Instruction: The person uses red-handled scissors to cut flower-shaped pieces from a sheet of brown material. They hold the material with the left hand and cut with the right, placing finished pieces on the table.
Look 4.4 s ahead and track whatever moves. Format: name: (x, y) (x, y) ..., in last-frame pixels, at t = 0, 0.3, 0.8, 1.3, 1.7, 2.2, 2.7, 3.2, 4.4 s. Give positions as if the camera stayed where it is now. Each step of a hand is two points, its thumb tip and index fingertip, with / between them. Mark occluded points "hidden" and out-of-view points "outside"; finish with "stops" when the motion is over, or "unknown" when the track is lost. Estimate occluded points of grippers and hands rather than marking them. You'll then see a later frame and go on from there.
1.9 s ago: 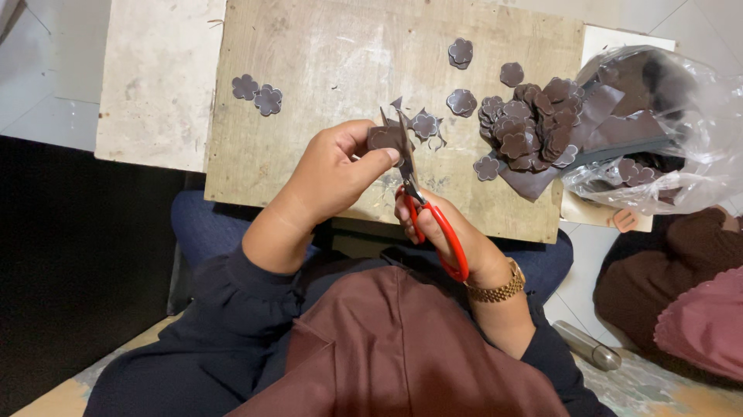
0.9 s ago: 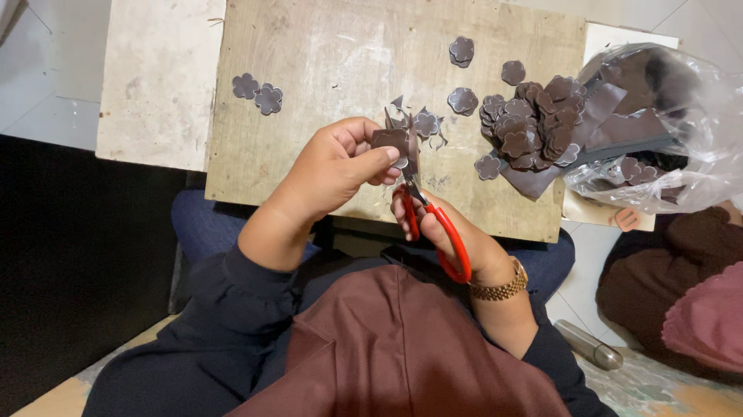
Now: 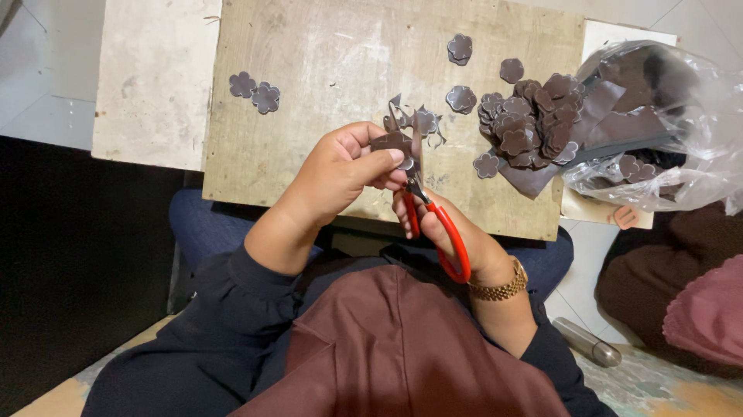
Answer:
red-handled scissors: (418, 191) (420, 190) (412, 193) (412, 191) (415, 189) (416, 189) (420, 183) (419, 178) (421, 175)
right hand: (434, 220)/(397, 212) (436, 215)/(394, 210) (421, 222)/(392, 213) (423, 217)/(395, 210) (426, 220)/(391, 203) (427, 215)/(395, 209) (432, 214)/(396, 206) (424, 193)/(395, 190) (424, 187)/(409, 202)

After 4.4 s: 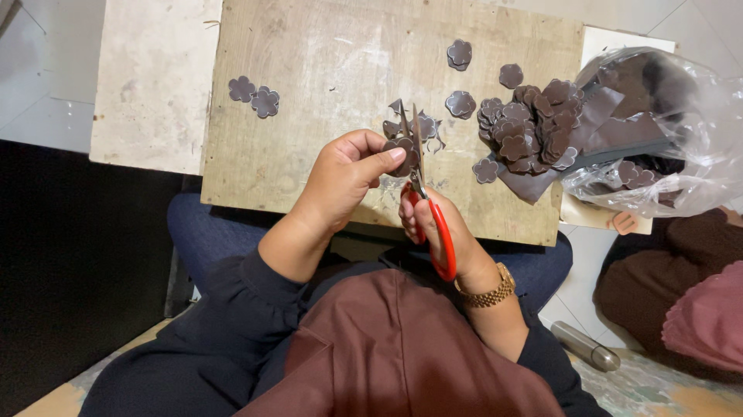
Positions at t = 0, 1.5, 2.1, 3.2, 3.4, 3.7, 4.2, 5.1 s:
small brown leather piece: (399, 156) (390, 157) (385, 156) (388, 153) (385, 152) (396, 141) stops

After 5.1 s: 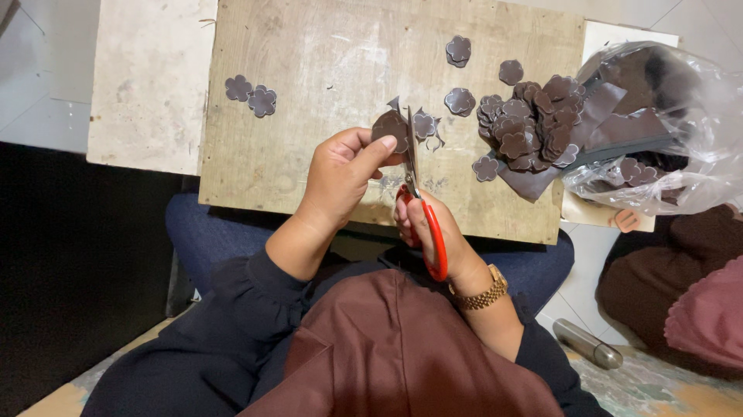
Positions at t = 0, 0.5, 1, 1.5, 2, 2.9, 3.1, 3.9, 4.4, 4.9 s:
small brown leather piece: (391, 131) (396, 133) (397, 132) (394, 135) (392, 138) (388, 146) (388, 146) (391, 148) (389, 148) (396, 153)
left hand: (388, 142)/(393, 146) (394, 146)/(397, 154) (395, 145)/(397, 155) (391, 143)/(392, 154) (388, 145)/(391, 156) (386, 153)/(387, 161) (385, 154)/(388, 161) (393, 156)/(394, 155) (393, 154)/(393, 151) (399, 161)/(398, 157)
right hand: (413, 201)/(404, 218) (414, 205)/(392, 212) (418, 200)/(396, 209) (417, 206)/(402, 218) (415, 207)/(402, 222) (416, 214)/(396, 222) (416, 216)/(397, 224) (416, 215)/(396, 223) (415, 217)/(396, 223) (419, 222)/(389, 214)

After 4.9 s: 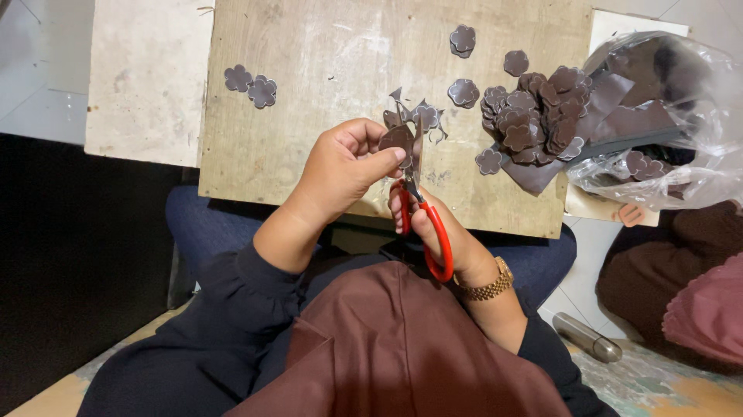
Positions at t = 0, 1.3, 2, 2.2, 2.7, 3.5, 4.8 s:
small brown leather piece: (396, 144) (395, 143) (391, 145) (391, 143) (391, 144) (393, 146) (382, 149)
left hand: (399, 151)/(399, 147) (398, 150)/(397, 143) (395, 151)/(398, 146) (395, 151)/(400, 146) (395, 150)/(396, 144) (395, 152)/(398, 146) (384, 158)/(382, 143)
right hand: (419, 214)/(389, 207) (418, 215)/(392, 201) (421, 217)/(392, 209) (422, 216)/(394, 205) (419, 215)/(390, 197) (420, 215)/(389, 202) (408, 230)/(384, 221)

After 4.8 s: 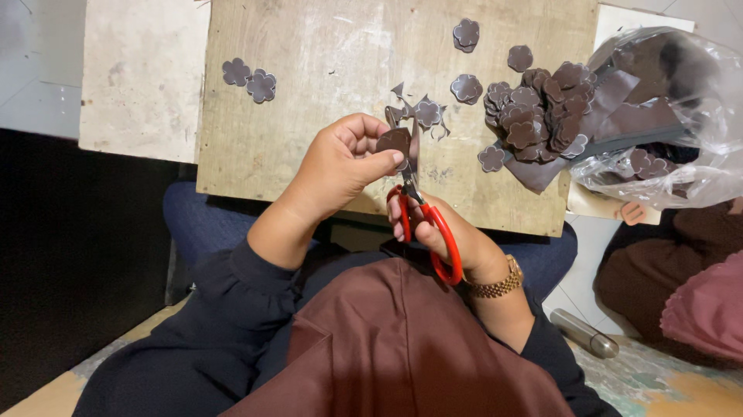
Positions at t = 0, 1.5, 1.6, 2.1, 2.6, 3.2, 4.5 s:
small brown leather piece: (394, 146) (386, 140) (387, 140) (393, 148) (403, 158) (403, 155) (390, 154)
left hand: (396, 155)/(394, 139) (389, 148)/(378, 129) (390, 147)/(379, 129) (395, 156)/(392, 148) (405, 160)/(396, 162) (406, 157)/(395, 160) (389, 152)/(387, 155)
right hand: (424, 230)/(395, 220) (423, 224)/(393, 208) (422, 219)/(393, 207) (427, 226)/(388, 199) (427, 221)/(394, 194) (421, 205)/(395, 194) (418, 204)/(403, 215)

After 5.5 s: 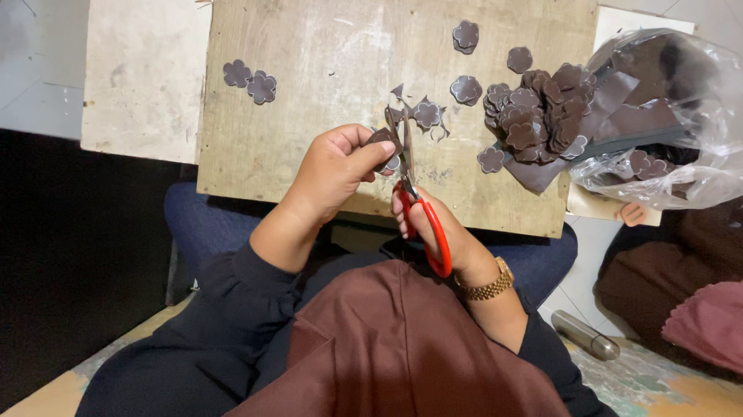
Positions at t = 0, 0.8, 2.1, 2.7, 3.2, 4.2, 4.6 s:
red-handled scissors: (410, 189) (412, 183) (546, 172) (556, 175) (583, 126) (476, 173) (458, 167)
small brown leather piece: (384, 148) (385, 146) (466, 137) (434, 127) (450, 84) (461, 98) (448, 100)
left hand: (387, 146)/(386, 155) (388, 143)/(388, 150) (479, 124)/(468, 117) (443, 113)/(446, 88) (451, 96)/(464, 76) (454, 103)/(458, 113) (446, 108)/(439, 120)
right hand: (414, 206)/(393, 210) (416, 196)/(404, 216) (530, 160)/(507, 176) (525, 160)/(511, 180) (531, 128)/(514, 137) (448, 194)/(442, 189) (462, 190)/(426, 182)

